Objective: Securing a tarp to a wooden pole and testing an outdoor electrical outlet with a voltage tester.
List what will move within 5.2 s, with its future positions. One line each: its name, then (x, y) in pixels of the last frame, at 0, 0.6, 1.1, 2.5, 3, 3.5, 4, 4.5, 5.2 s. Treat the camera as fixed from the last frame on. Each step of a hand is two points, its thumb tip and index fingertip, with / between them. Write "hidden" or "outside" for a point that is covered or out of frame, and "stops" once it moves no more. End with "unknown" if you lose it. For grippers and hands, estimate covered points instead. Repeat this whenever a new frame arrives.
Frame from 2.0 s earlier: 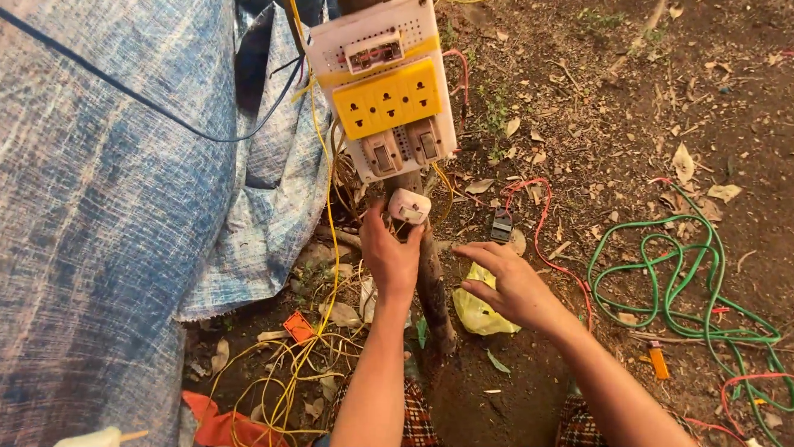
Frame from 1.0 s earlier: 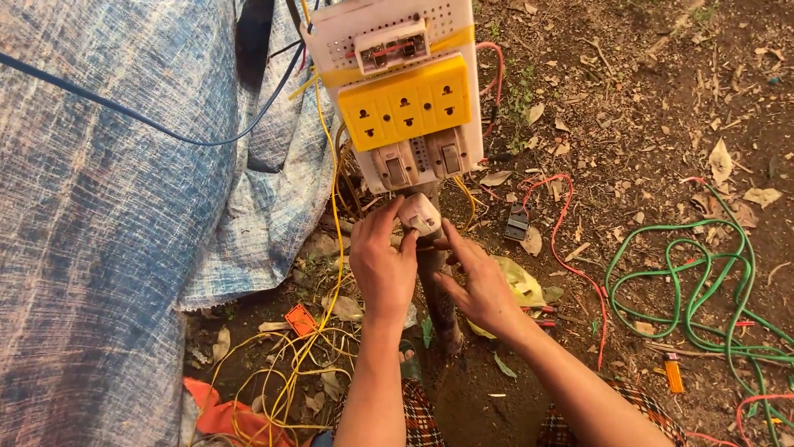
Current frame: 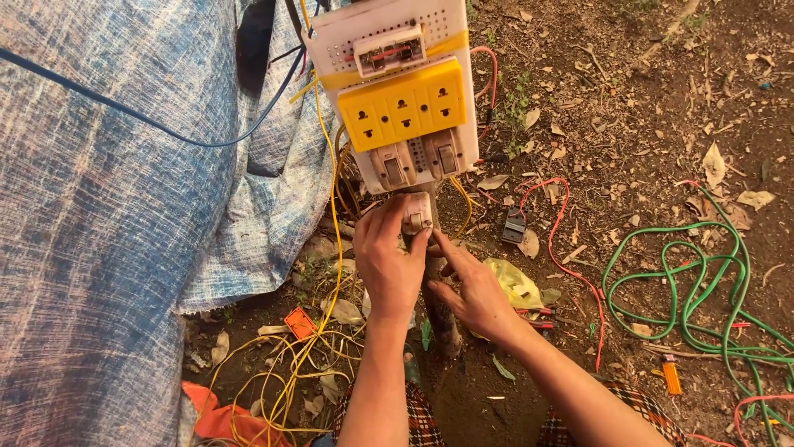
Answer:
yellow and orange socket box with cord: (300, 324) (300, 324) (300, 324) (300, 324) (300, 324) (300, 324) (326, 320) (265, 363) (548, 354)
left hand: (425, 229)/(407, 195) (417, 227)/(406, 195) (422, 226)/(406, 196) (439, 250)/(416, 201) (356, 419)/(349, 410) (326, 340)/(329, 334) (274, 366)/(271, 349) (224, 415)/(228, 402) outside
right hand: (431, 282)/(436, 229) (433, 282)/(437, 228) (433, 282)/(437, 228) (558, 333)/(555, 294) (550, 339)/(544, 301) (534, 333)/(530, 296) (531, 333)/(528, 296) (530, 334)/(525, 298) (553, 334)/(539, 322)

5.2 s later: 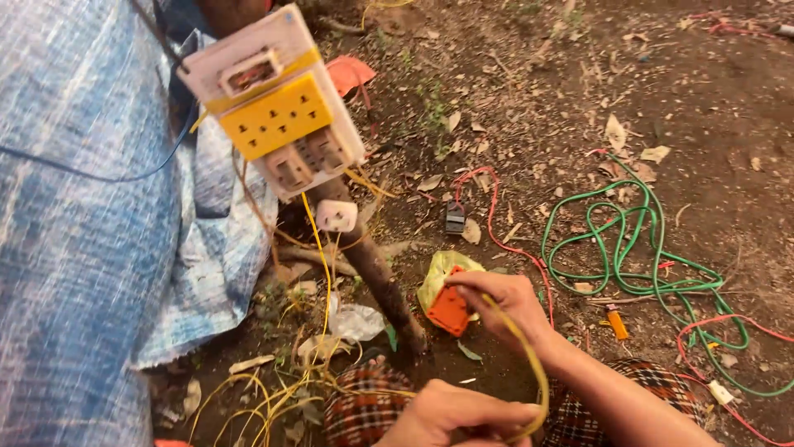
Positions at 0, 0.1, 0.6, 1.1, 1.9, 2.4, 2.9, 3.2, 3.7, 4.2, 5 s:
yellow and orange socket box with cord: (452, 305) (478, 274) (451, 273) (425, 275) (449, 271) (467, 279) (462, 279) (461, 277) (412, 270) (392, 291) (406, 313)
left hand: (517, 446)/(537, 414) (534, 436)/(564, 407) (419, 254)/(466, 247) (401, 260)/(405, 237) (428, 265)/(428, 250) (457, 271)/(442, 240) (454, 275)/(441, 241) (454, 272)/(433, 234) (393, 260)/(400, 243) (370, 270)/(384, 254) (383, 275)/(411, 268)
right hand: (458, 290)/(445, 282) (486, 271)/(475, 255) (474, 343)/(441, 337) (470, 298)/(457, 297) (475, 286)/(475, 265) (565, 213)/(562, 203) (490, 245)/(467, 231) (471, 265)/(460, 243) (490, 253)/(491, 240) (425, 333)/(428, 323) (453, 296)/(455, 295)

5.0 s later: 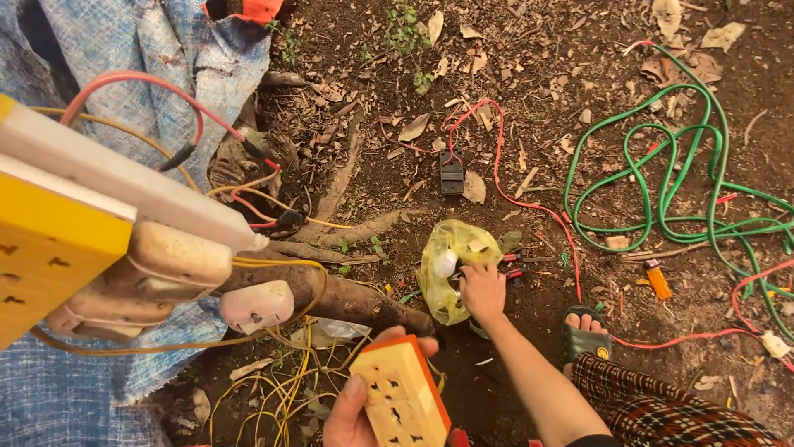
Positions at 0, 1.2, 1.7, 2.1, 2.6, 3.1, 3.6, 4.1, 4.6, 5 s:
yellow and orange socket box with cord: (401, 395) (358, 397) (385, 405) (414, 366) (426, 419) (442, 388) (434, 404) (416, 436) (414, 364) (411, 375)
black-handled tester screwdriver: hidden hidden (516, 265) (525, 349) outside (518, 434) (500, 412) (480, 401) (522, 427) outside
yellow plastic bag: (454, 267) (452, 270) (468, 258) stops
left hand: (357, 373)/(399, 334) (328, 364)/(353, 331) (336, 369)/(380, 340) (353, 347)/(387, 301) (353, 365)/(415, 349) (374, 344)/(429, 313) (392, 384)/(427, 333) outside/(417, 358) (333, 327)/(395, 305) (326, 334)/(390, 313)
right hand: (462, 277)/(464, 271) (480, 259)/(472, 248) (502, 284)/(488, 228) (543, 381)/(538, 339) outside outside/(521, 432) (506, 431)/(500, 390) (493, 419)/(466, 373) outside/(523, 400) outside

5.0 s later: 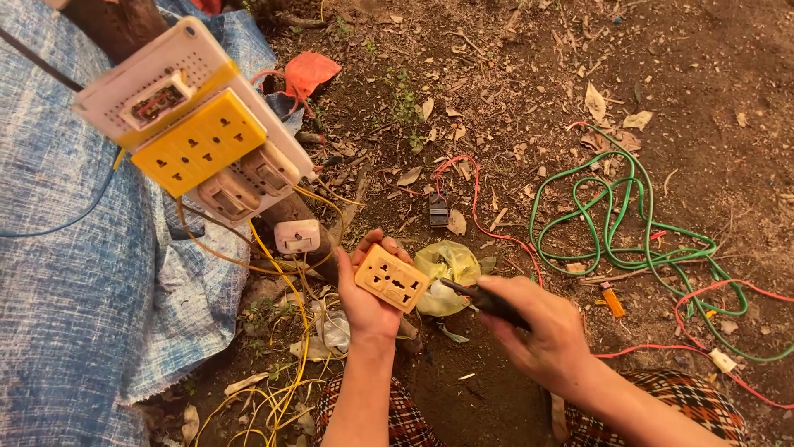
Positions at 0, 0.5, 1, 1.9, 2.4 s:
yellow and orange socket box with cord: (392, 278) (392, 273) (364, 272) (268, 408) (257, 367)
black-handled tester screwdriver: (486, 302) (464, 287) (478, 249) (425, 230) (417, 220)
left hand: (337, 247)/(380, 235) (344, 246)/(379, 234) (310, 256)/(342, 240) (253, 406)/(261, 406) (275, 397)/(277, 390)
right hand: (483, 318)/(483, 282) (469, 302)/(464, 276) (480, 263)/(469, 262) (430, 251)/(423, 236) (422, 253)/(432, 207)

